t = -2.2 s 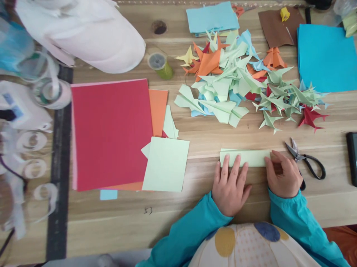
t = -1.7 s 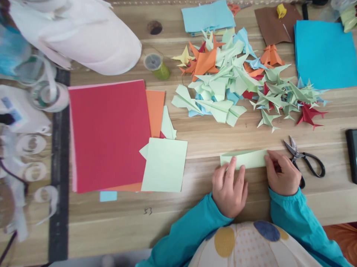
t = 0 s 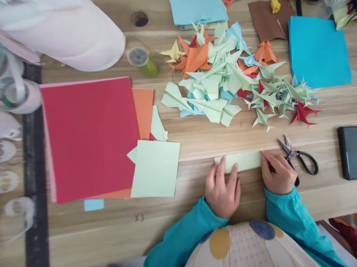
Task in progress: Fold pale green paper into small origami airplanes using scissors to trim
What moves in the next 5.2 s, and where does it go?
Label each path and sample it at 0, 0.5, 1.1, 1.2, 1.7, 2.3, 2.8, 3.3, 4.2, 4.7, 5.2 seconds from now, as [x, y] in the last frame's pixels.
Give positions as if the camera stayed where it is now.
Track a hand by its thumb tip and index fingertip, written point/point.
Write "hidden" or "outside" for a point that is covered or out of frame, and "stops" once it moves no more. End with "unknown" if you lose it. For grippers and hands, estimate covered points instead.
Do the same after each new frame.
left hand: [236, 181]/[237, 167] [235, 182]/[235, 169] [235, 185]/[237, 169] [235, 185]/[237, 169] [235, 185]/[237, 168] [240, 181]/[239, 164] [240, 181]/[238, 164] [240, 181]/[238, 163] [241, 181]/[241, 164] [244, 183]/[245, 164] [243, 183]/[245, 164]
right hand: [263, 158]/[260, 151] [263, 159]/[261, 153] [264, 159]/[261, 152] [264, 158]/[261, 152] [263, 158]/[261, 152] [264, 158]/[261, 152] [263, 158]/[260, 152] [262, 158]/[260, 151] [262, 158]/[260, 151] [265, 158]/[265, 150] [257, 173]/[247, 167]

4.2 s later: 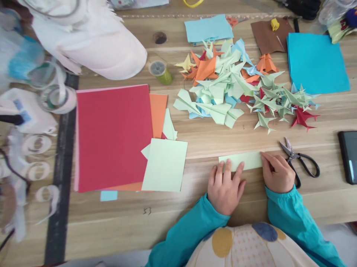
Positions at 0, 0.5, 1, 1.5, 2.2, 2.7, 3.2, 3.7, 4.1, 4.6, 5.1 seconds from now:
left hand: [243, 181]/[243, 164] [245, 183]/[246, 164] [245, 183]/[246, 164] [246, 183]/[247, 164] [245, 183]/[246, 164] [245, 183]/[246, 164] [245, 183]/[246, 164] [245, 184]/[244, 165] [240, 186]/[236, 166] [238, 185]/[229, 165] [253, 188]/[247, 163]
right hand: [263, 159]/[261, 153] [266, 159]/[266, 151] [258, 173]/[248, 167] [259, 173]/[249, 167] [264, 161]/[261, 153] [264, 161]/[261, 153] [251, 164]/[261, 153] [252, 162]/[262, 153] [252, 161]/[261, 152] [252, 161]/[261, 150] [257, 160]/[265, 149]

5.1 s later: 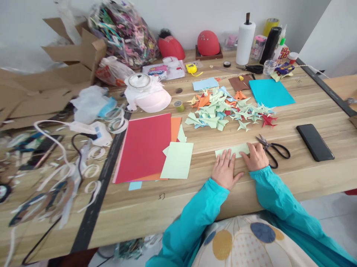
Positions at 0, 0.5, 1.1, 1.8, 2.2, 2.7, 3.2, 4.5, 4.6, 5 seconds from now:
folded pale green paper: [233, 151] [232, 151] [232, 152] [232, 151] [226, 145] stops
left hand: [242, 173]/[235, 154] [244, 173]/[239, 156] [231, 172]/[229, 159] [225, 158]/[227, 157] [226, 151]/[226, 152] [228, 152]/[227, 155] [228, 154]/[228, 154] [221, 151]/[225, 151] [218, 150]/[223, 150] [214, 148]/[219, 148]
right hand: [243, 151]/[248, 144] [247, 153]/[244, 147] [241, 160]/[240, 157] [237, 160]/[236, 155] [230, 150]/[226, 149] [231, 151]/[225, 151] [231, 151]/[227, 152] [234, 149]/[231, 152] [235, 148]/[233, 149] [238, 145]/[235, 146]

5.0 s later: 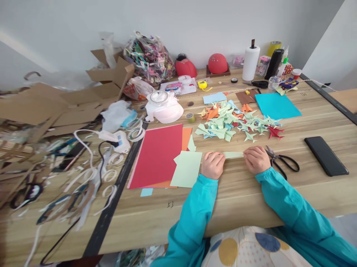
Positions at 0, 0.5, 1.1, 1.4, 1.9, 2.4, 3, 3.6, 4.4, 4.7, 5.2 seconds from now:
left hand: [222, 158]/[227, 158] [221, 158]/[226, 157] [216, 158]/[222, 154] [215, 157]/[221, 153] [231, 160]/[233, 155] [228, 159]/[232, 158] [230, 161]/[235, 159] [231, 161]/[233, 159] [216, 156]/[220, 153] [214, 155]/[217, 152] [232, 160]/[236, 158]
right hand: [245, 156]/[243, 157] [247, 156]/[244, 157] [247, 155]/[244, 155] [248, 155]/[245, 155] [246, 158]/[242, 158] [244, 159]/[240, 160] [241, 160]/[238, 161] [244, 158]/[240, 159] [252, 152]/[248, 151] [252, 151]/[248, 151] [242, 159]/[238, 160]

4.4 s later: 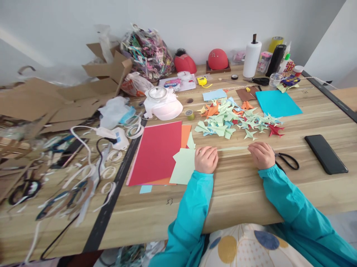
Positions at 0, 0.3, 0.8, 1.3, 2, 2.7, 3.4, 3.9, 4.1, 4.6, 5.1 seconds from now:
folded pale green paper: [233, 149] [233, 148] [234, 154] [235, 155] [235, 156] [233, 150] [233, 149] [230, 155] [231, 158] [241, 164] [244, 166]
left hand: [216, 153]/[219, 151] [213, 152]/[217, 149] [231, 158]/[236, 156] [232, 160]/[236, 159] [233, 161]/[237, 160] [216, 154]/[220, 153] [229, 154]/[230, 151] [229, 153]/[232, 146] [232, 156]/[234, 149] [248, 169]/[243, 153] [242, 160]/[240, 165]
right hand: [251, 150]/[248, 149] [252, 149]/[248, 149] [242, 157]/[237, 157] [242, 158]/[238, 158] [239, 160]/[234, 159] [251, 150]/[247, 150] [245, 150]/[245, 153] [241, 155]/[241, 161] [241, 154]/[240, 156] [242, 160]/[243, 157] [239, 160]/[239, 158]

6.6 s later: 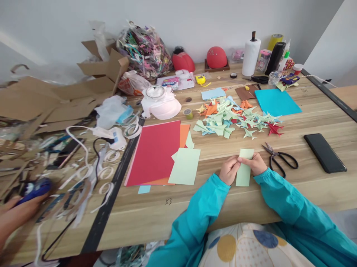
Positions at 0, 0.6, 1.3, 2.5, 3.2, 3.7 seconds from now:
folded pale green paper: [244, 167] [249, 161] [243, 169] [254, 156] [253, 160] [253, 160]
left hand: [241, 161]/[244, 167] [242, 163]/[239, 172] [242, 163]/[242, 170] [239, 162]/[237, 170] [239, 166]/[235, 174] [239, 167]/[236, 175]
right hand: [238, 160]/[240, 159] [247, 150]/[251, 150] [241, 157]/[242, 157] [255, 141]/[258, 142] [262, 138]/[260, 141] [263, 140]/[262, 142]

